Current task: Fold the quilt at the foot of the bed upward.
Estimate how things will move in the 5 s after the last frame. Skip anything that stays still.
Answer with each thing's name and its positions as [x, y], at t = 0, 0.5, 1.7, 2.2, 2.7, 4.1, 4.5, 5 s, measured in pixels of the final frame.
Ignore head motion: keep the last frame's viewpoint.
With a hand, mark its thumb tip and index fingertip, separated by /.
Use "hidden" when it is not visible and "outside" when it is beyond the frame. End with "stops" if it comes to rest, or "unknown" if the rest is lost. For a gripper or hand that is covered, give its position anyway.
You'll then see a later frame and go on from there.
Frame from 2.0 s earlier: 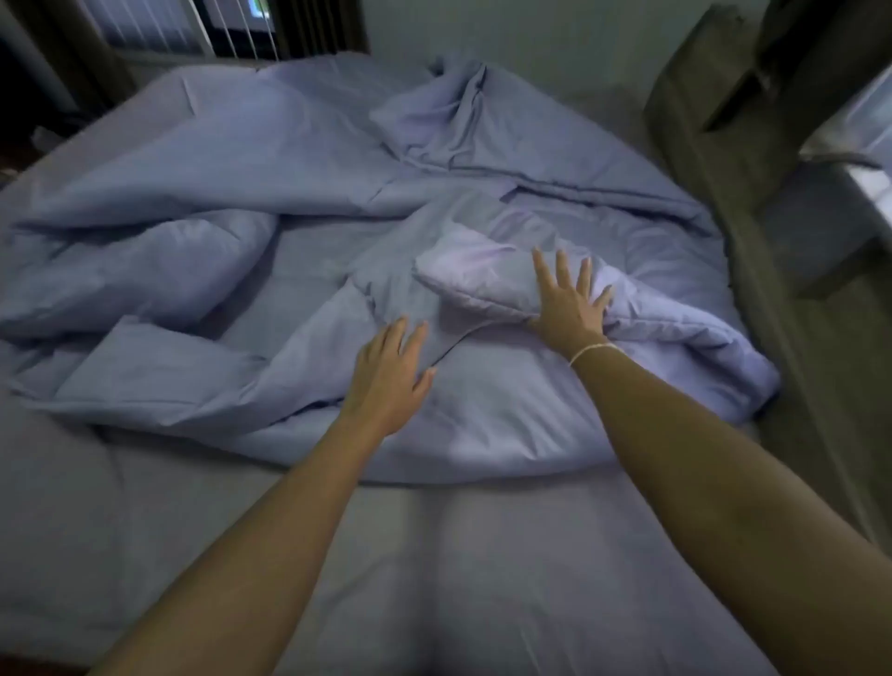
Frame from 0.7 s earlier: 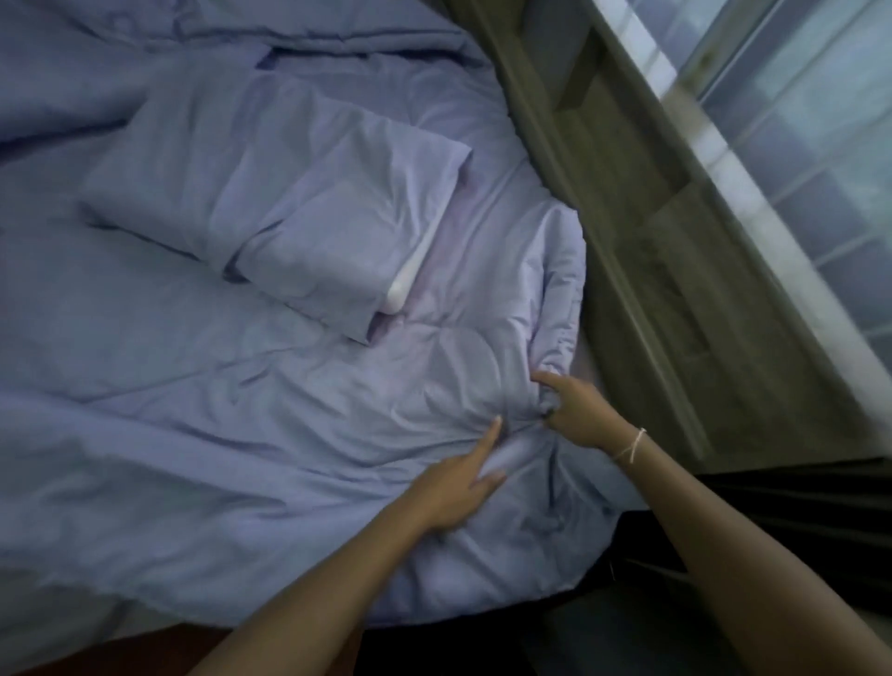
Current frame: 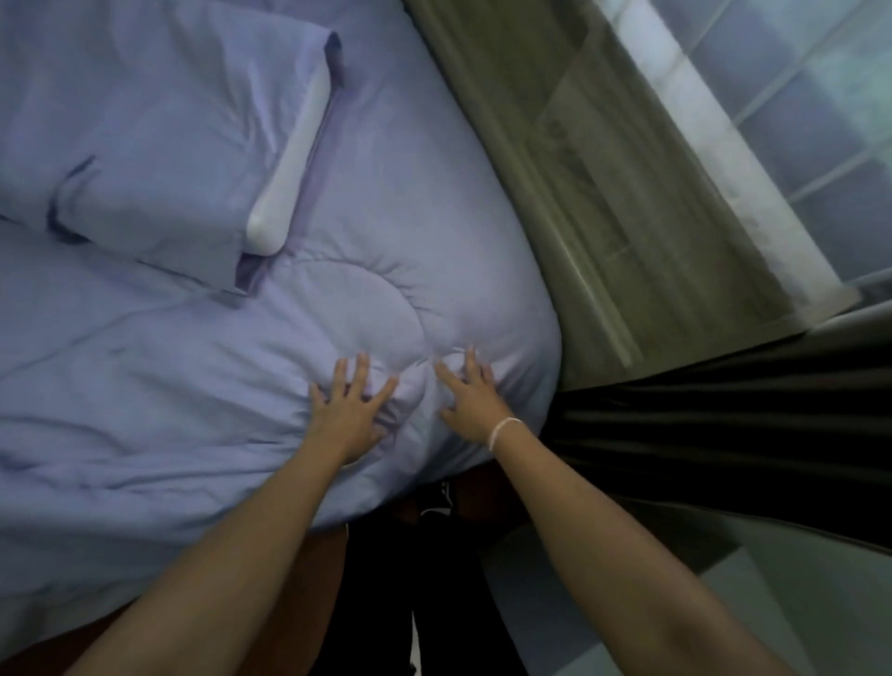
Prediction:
lavender quilt: [237, 334] outside outside outside outside outside outside outside
left hand: [390, 427]/[393, 373] [180, 451]/[184, 410] outside outside outside outside outside outside
right hand: [445, 409]/[437, 360] [344, 387]/[343, 346] outside outside outside outside outside outside

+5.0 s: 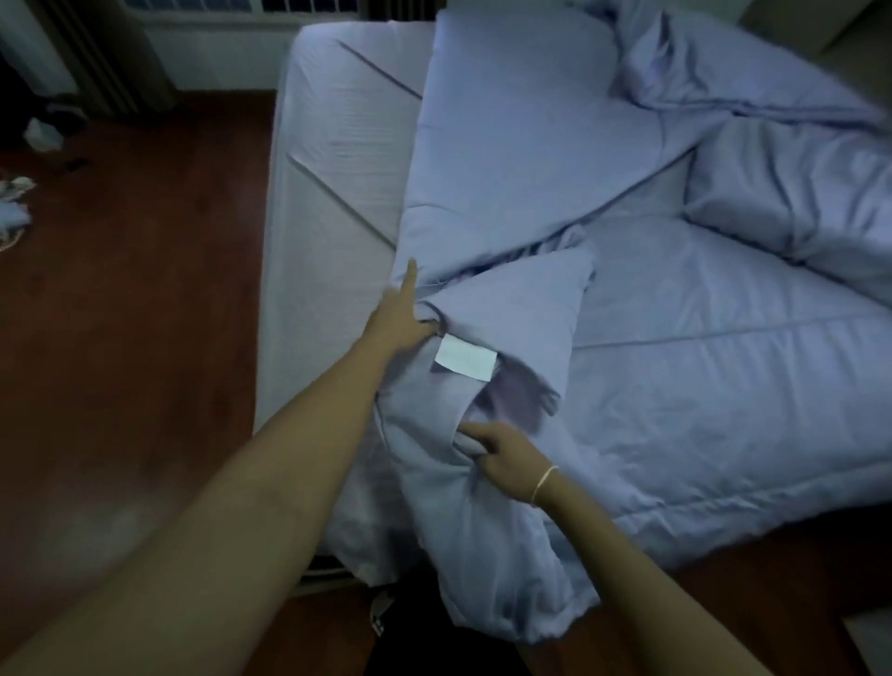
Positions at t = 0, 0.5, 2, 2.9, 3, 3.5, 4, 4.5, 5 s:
lavender quilt: [641, 293] [568, 269] [402, 293] [452, 303] [446, 304] [418, 324] [402, 266] [597, 259] [597, 259]
left hand: [439, 324]/[415, 268] [280, 343]/[310, 318] [43, 405]/[52, 393] [218, 342]/[222, 320] [251, 326]/[255, 303] [237, 279]/[260, 271] [170, 258]/[198, 236] [154, 142]/[176, 127] [208, 48]/[225, 32]
right hand: [480, 462]/[439, 436] [459, 302]/[500, 305] [253, 468]/[294, 430] [290, 419]/[316, 383] [296, 418]/[313, 386] [289, 446]/[305, 428] [234, 363]/[273, 355] [211, 166]/[241, 152] [259, 96]/[286, 93]

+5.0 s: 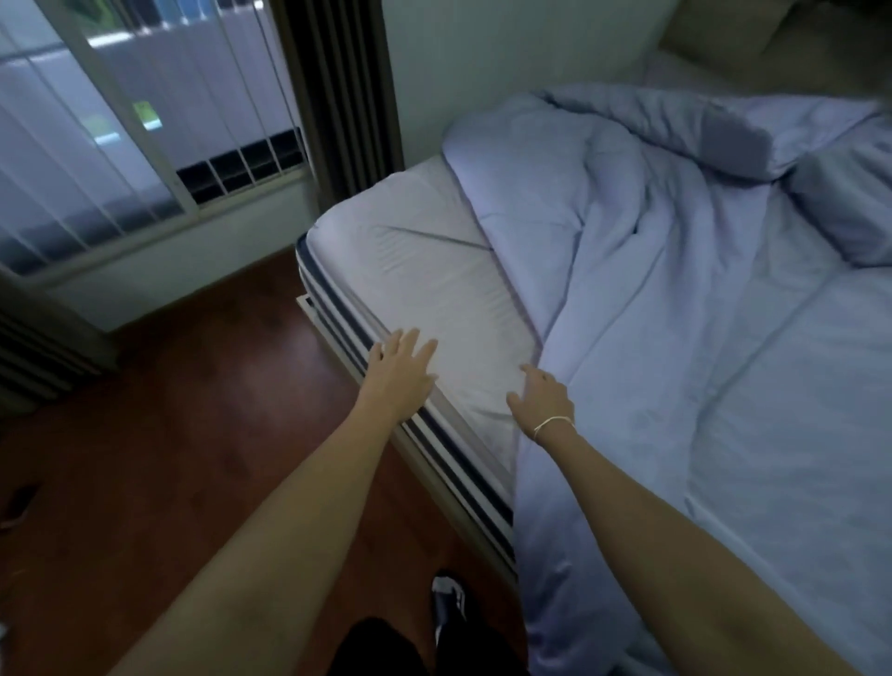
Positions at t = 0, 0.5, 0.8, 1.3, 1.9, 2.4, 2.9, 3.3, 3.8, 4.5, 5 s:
lavender quilt: [711, 334] [711, 334] [711, 334] [613, 205] [572, 183] [563, 181] [566, 203] [547, 212] [525, 206] [480, 206] [580, 304]
left hand: [432, 373]/[432, 336] [375, 240]/[379, 217] [410, 214]/[418, 199] [468, 221]/[476, 206] [449, 204]/[457, 198] [472, 214]/[486, 214] [404, 216]/[405, 214] [475, 246]/[497, 224] [391, 227]/[390, 238] [344, 239]/[364, 243] [276, 212]/[288, 215]
right hand: [510, 393]/[523, 365] [462, 288]/[483, 277] [464, 265]/[486, 265] [517, 258]/[544, 253] [461, 250]/[461, 252] [465, 235]/[477, 240] [473, 262]/[484, 266] [400, 281]/[394, 289] [489, 243]/[540, 256] [332, 304]/[344, 304] [307, 245]/[331, 253]

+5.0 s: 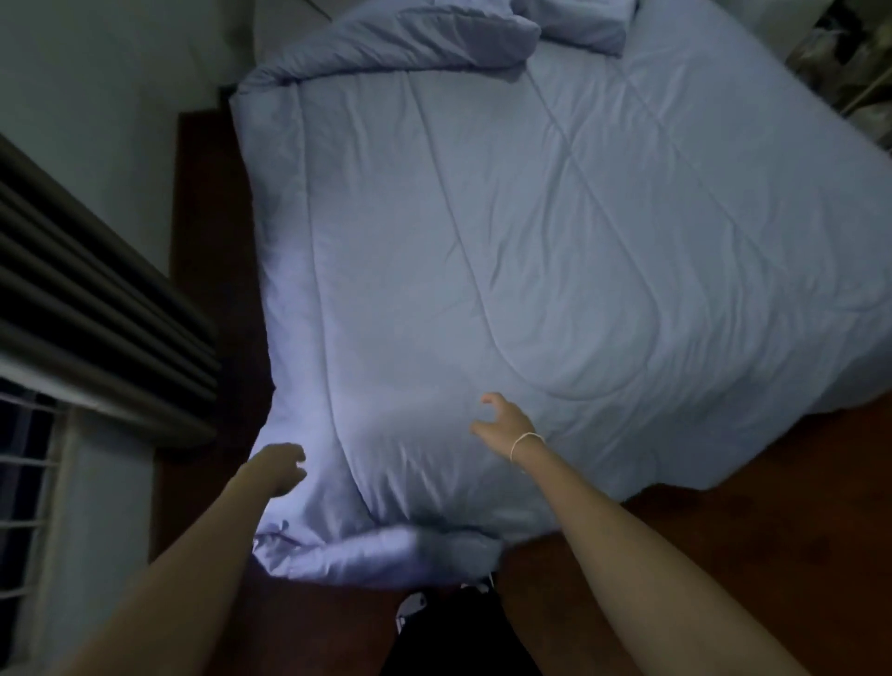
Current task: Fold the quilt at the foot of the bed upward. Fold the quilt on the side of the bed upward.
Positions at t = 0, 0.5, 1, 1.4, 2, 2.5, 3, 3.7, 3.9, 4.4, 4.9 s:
lavender quilt: [530, 237] [530, 237] [530, 237] [530, 237] [530, 237] [530, 237] [530, 237] [530, 237] [466, 31] outside outside
left hand: [302, 467]/[300, 453] [366, 378]/[329, 388] [326, 375]/[315, 381] [242, 283]/[234, 283] [135, 138]/[147, 131] [177, 35]/[189, 34] outside outside outside outside outside
right hand: [473, 425]/[480, 401] [464, 384]/[476, 348] [439, 378]/[450, 351] [331, 316]/[349, 288] [216, 187]/[243, 174] [255, 97]/[274, 93] [249, 15]/[279, 12] outside [368, 19]/[402, 17] outside outside

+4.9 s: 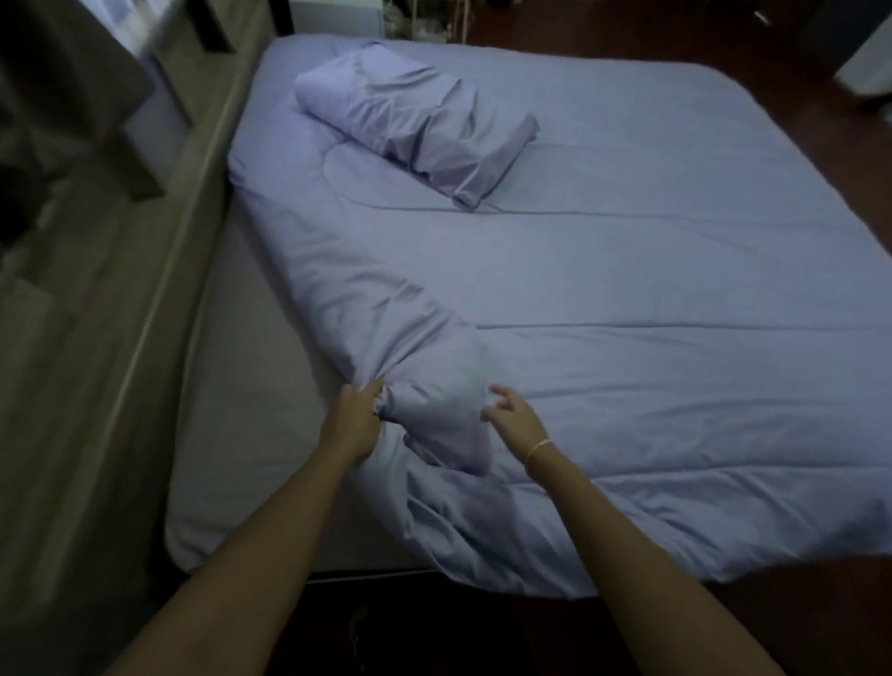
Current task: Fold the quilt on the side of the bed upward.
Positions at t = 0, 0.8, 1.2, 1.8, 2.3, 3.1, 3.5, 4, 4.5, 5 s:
lavender quilt: [571, 279] [408, 301] [300, 331] [277, 413] [271, 428] [320, 422] [522, 254] stops
left hand: [374, 407]/[382, 384] [144, 519]/[143, 517] [132, 615]/[102, 651] [119, 633]/[137, 627] outside/[78, 672] [169, 570]/[167, 584] [206, 578]/[167, 559] [225, 510]/[172, 499] [256, 522]/[223, 491] [406, 398]/[388, 348]
right hand: [477, 414]/[485, 391] [213, 546]/[201, 519] [235, 510]/[231, 476] [193, 507]/[177, 492] [195, 479]/[189, 444] [214, 493]/[209, 452] [308, 611]/[285, 608] [347, 566]/[328, 522] [376, 579]/[349, 529] [523, 497]/[532, 437]

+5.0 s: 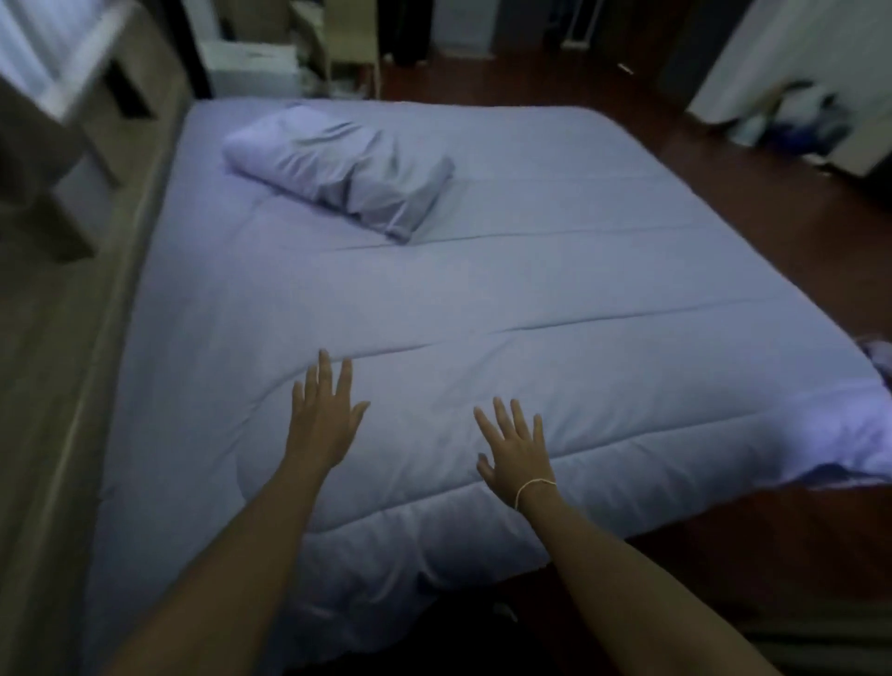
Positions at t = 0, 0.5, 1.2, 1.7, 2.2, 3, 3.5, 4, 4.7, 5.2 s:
left hand: [365, 401]/[342, 360] [561, 390]/[545, 350] [761, 381]/[753, 349] [854, 354]/[839, 337] [831, 376]/[809, 359] [873, 388]/[837, 369] [826, 371]/[801, 356] [834, 376]/[798, 373] [888, 279]/[860, 264] outside
right hand: [482, 473]/[481, 420] [643, 437]/[651, 394] [844, 415]/[871, 383] outside outside/[891, 369] outside/[882, 380] [850, 366]/[840, 349] [848, 366]/[835, 346] outside outside

